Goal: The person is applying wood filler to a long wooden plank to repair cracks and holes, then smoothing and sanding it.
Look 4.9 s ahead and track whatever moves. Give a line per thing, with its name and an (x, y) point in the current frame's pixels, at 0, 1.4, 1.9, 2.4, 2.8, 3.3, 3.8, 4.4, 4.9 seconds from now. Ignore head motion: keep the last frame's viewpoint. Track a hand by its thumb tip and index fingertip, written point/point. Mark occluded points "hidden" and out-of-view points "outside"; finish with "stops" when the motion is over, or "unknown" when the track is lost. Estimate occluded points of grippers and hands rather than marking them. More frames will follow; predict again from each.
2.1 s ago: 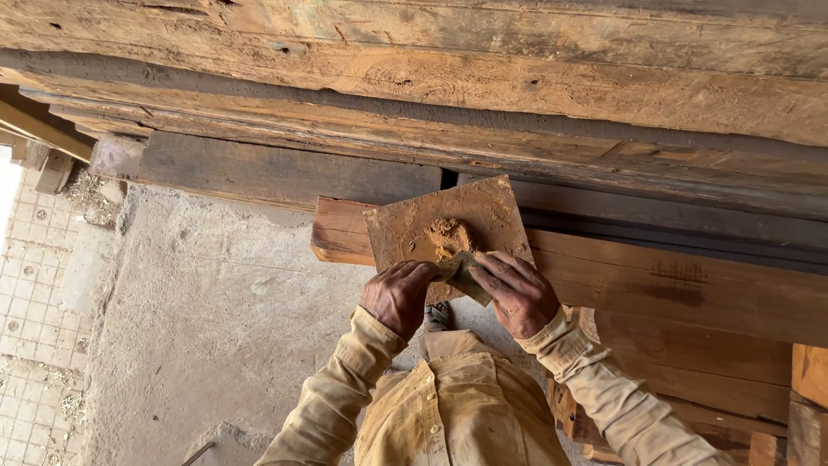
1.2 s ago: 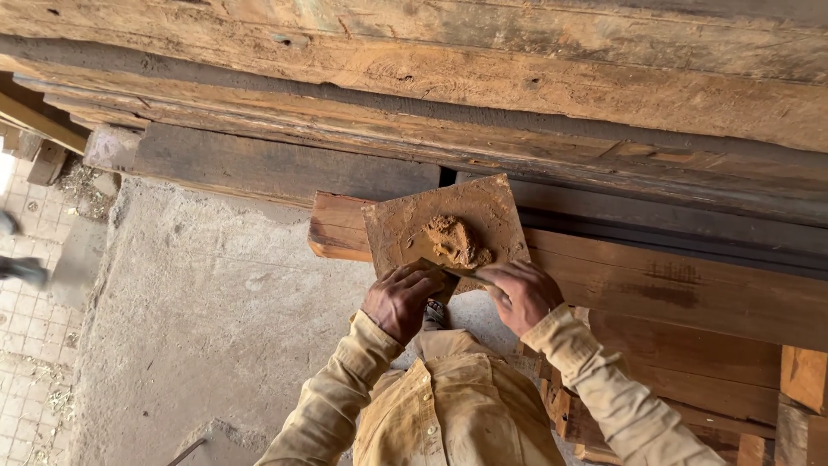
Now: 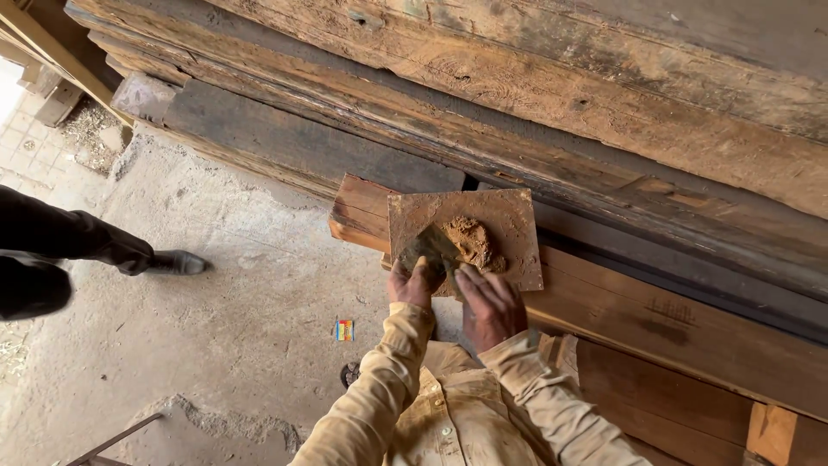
dark square metal scraper: (424, 251) (434, 256) (431, 255) (428, 250) (406, 261) (423, 258) (421, 268) (445, 284) (385, 283)
rectangular steel scraper: (452, 269) (455, 272) (459, 266) (453, 257) (495, 250) (477, 264) (511, 281) (481, 272) (491, 250)
left hand: (423, 258)/(420, 251) (431, 264)/(432, 253) (425, 261)/(426, 251) (427, 259)/(428, 250) (399, 270)/(399, 260) (417, 270)/(416, 259) (417, 284)/(433, 270) (436, 301)/(441, 289) (376, 295)/(379, 283)
right hand: (469, 291)/(462, 273) (471, 283)/(460, 268) (475, 277)/(471, 262) (463, 276)/(458, 259) (500, 255)/(502, 248) (480, 265)/(481, 256) (507, 283)/(498, 272) (491, 277)/(485, 271) (495, 252)/(496, 259)

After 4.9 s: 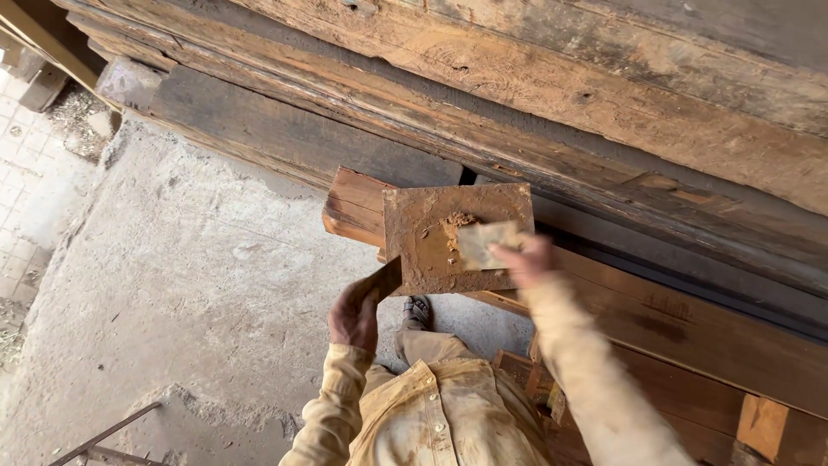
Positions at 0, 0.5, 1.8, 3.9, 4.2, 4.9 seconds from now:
dark square metal scraper: (383, 280) (395, 276) (460, 296) hidden hidden hidden
rectangular steel scraper: (489, 245) (476, 285) hidden hidden hidden hidden
left hand: (374, 292)/(376, 279) (384, 278)/(383, 276) (389, 381)/(384, 380) outside outside outside
right hand: (493, 247)/(494, 253) (478, 288)/(485, 290) unknown

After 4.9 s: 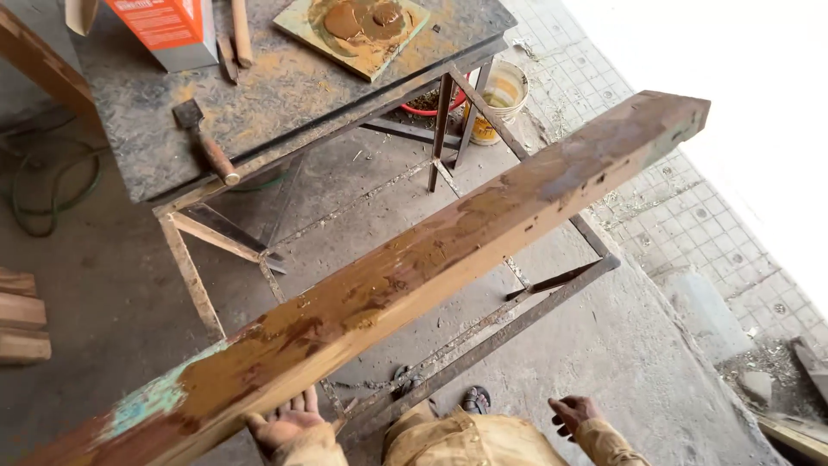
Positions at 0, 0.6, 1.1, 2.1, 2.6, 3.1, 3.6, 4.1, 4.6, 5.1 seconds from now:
long wooden plank: (382, 287) (370, 278) (369, 275) (360, 272) (356, 268) (356, 268) (361, 264) (367, 277) (367, 267) (363, 248)
left hand: (238, 418)/(266, 389) (258, 343)/(274, 345) (298, 325)/(305, 326) (359, 276)/(374, 279) (348, 276)/(362, 284) (363, 299)/(367, 301) (354, 298)/(309, 273) (372, 296)/(315, 275) (366, 292)/(315, 254) (358, 273)/(309, 230)
right hand: (551, 394)/(552, 404) (542, 379)/(542, 385) (549, 401)/(550, 408) (566, 404)/(566, 412) (571, 405)/(571, 412) (571, 404)/(570, 411) (571, 402)/(570, 408) (571, 404)/(570, 411) (569, 388)/(568, 392) (598, 436)/(598, 444)

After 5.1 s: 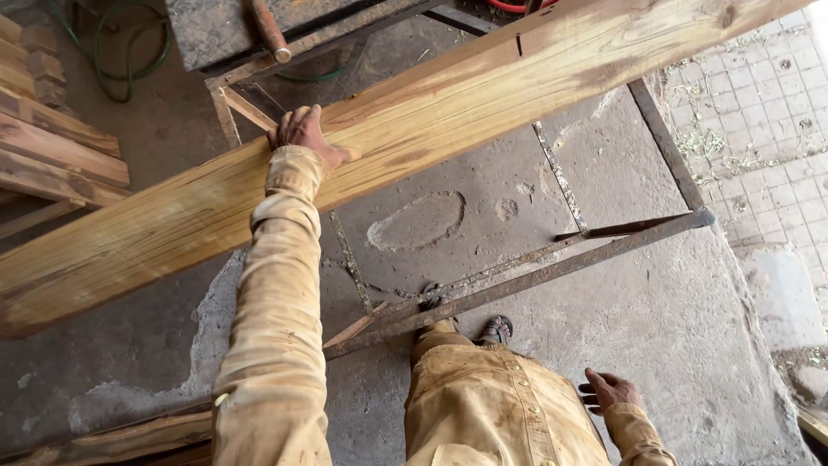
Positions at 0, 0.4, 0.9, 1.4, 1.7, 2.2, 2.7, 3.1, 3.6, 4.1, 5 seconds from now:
long wooden plank: (371, 136) (373, 135) (379, 160) (366, 168) (365, 164) (362, 163) (365, 164) (380, 168) (390, 175) (372, 185) (372, 185)
left hand: (358, 158)/(313, 105) (357, 158)/(314, 106) (369, 193)/(319, 140) (362, 203)/(313, 156) (355, 201)/(314, 155) (351, 197)/(310, 154) (360, 199)/(314, 153) (381, 197)/(332, 156) (420, 211)/(361, 183) (526, 252)/(514, 257) (505, 274)/(504, 263)
right hand: (589, 368)/(588, 376) (588, 353)/(587, 357) (555, 318)/(551, 319) (414, 214)/(414, 219) (379, 161)/(386, 185) (379, 167)/(383, 184) (423, 222)/(424, 229) (529, 268)/(525, 271) (578, 258)/(570, 259) (654, 224)/(641, 226) (603, 315)/(597, 306)

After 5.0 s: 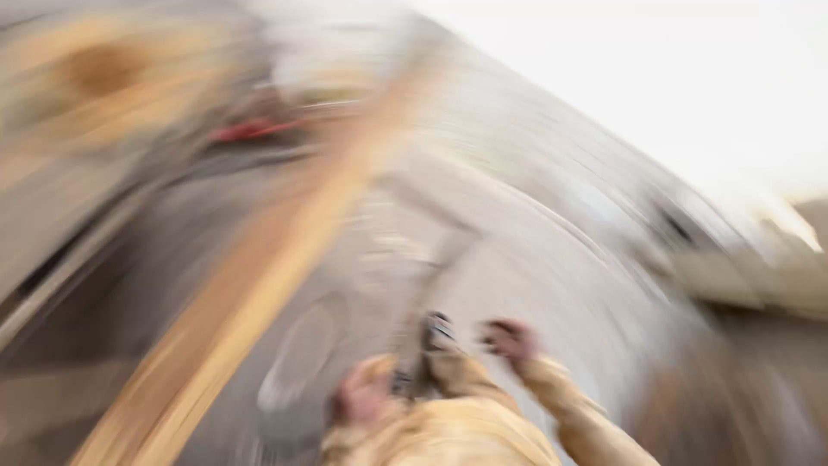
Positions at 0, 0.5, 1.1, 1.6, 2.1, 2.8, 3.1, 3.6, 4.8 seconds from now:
dark square metal scraper: hidden outside outside outside outside outside (670, 435) (607, 312) (304, 336)
rectangular steel scraper: hidden outside outside outside outside outside outside (623, 323) (460, 114)
left hand: (387, 369)/(382, 359) (490, 289)/(484, 286) (605, 455)/(603, 443) outside outside outside/(689, 456) (631, 404)/(621, 395) (575, 300)/(563, 302) (299, 358)/(296, 359)
right hand: (492, 331)/(485, 325) outside outside outside outside outside outside (614, 334)/(621, 329) (466, 112)/(458, 104)

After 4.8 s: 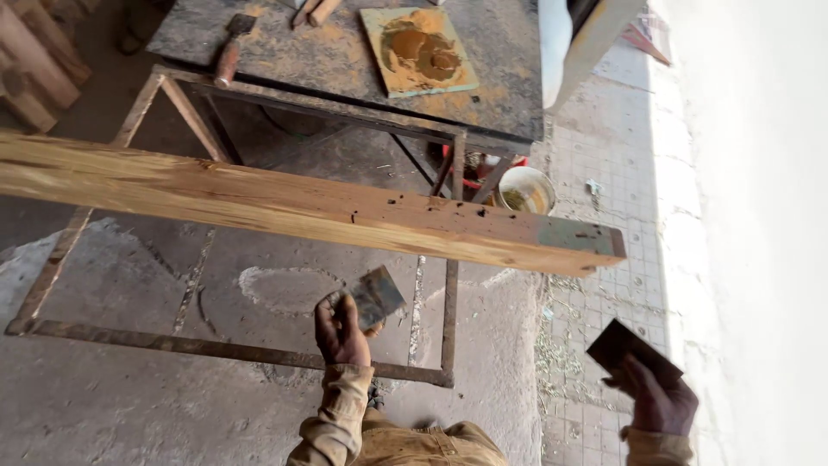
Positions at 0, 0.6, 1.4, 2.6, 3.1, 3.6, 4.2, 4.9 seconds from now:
dark square metal scraper: (373, 298) (343, 145) (360, 119) (369, 93) (383, 86) (317, 251) (300, 214) (306, 200)
rectangular steel scraper: (631, 356) (569, 116) (420, 34) (467, 2) (592, 148) (519, 173) (397, 213) (356, 179)
left hand: (350, 297)/(347, 293) (339, 153)/(334, 160) (361, 125)/(362, 134) (369, 103)/(370, 108) (386, 100)/(382, 100) (293, 227)/(299, 220) (298, 185)/(314, 212) (306, 194)/(321, 209)
right hand: (636, 359)/(639, 346) (575, 112)/(572, 110) (421, 31)/(419, 32) (444, 30)/(438, 24) (538, 134)/(533, 128) unknown

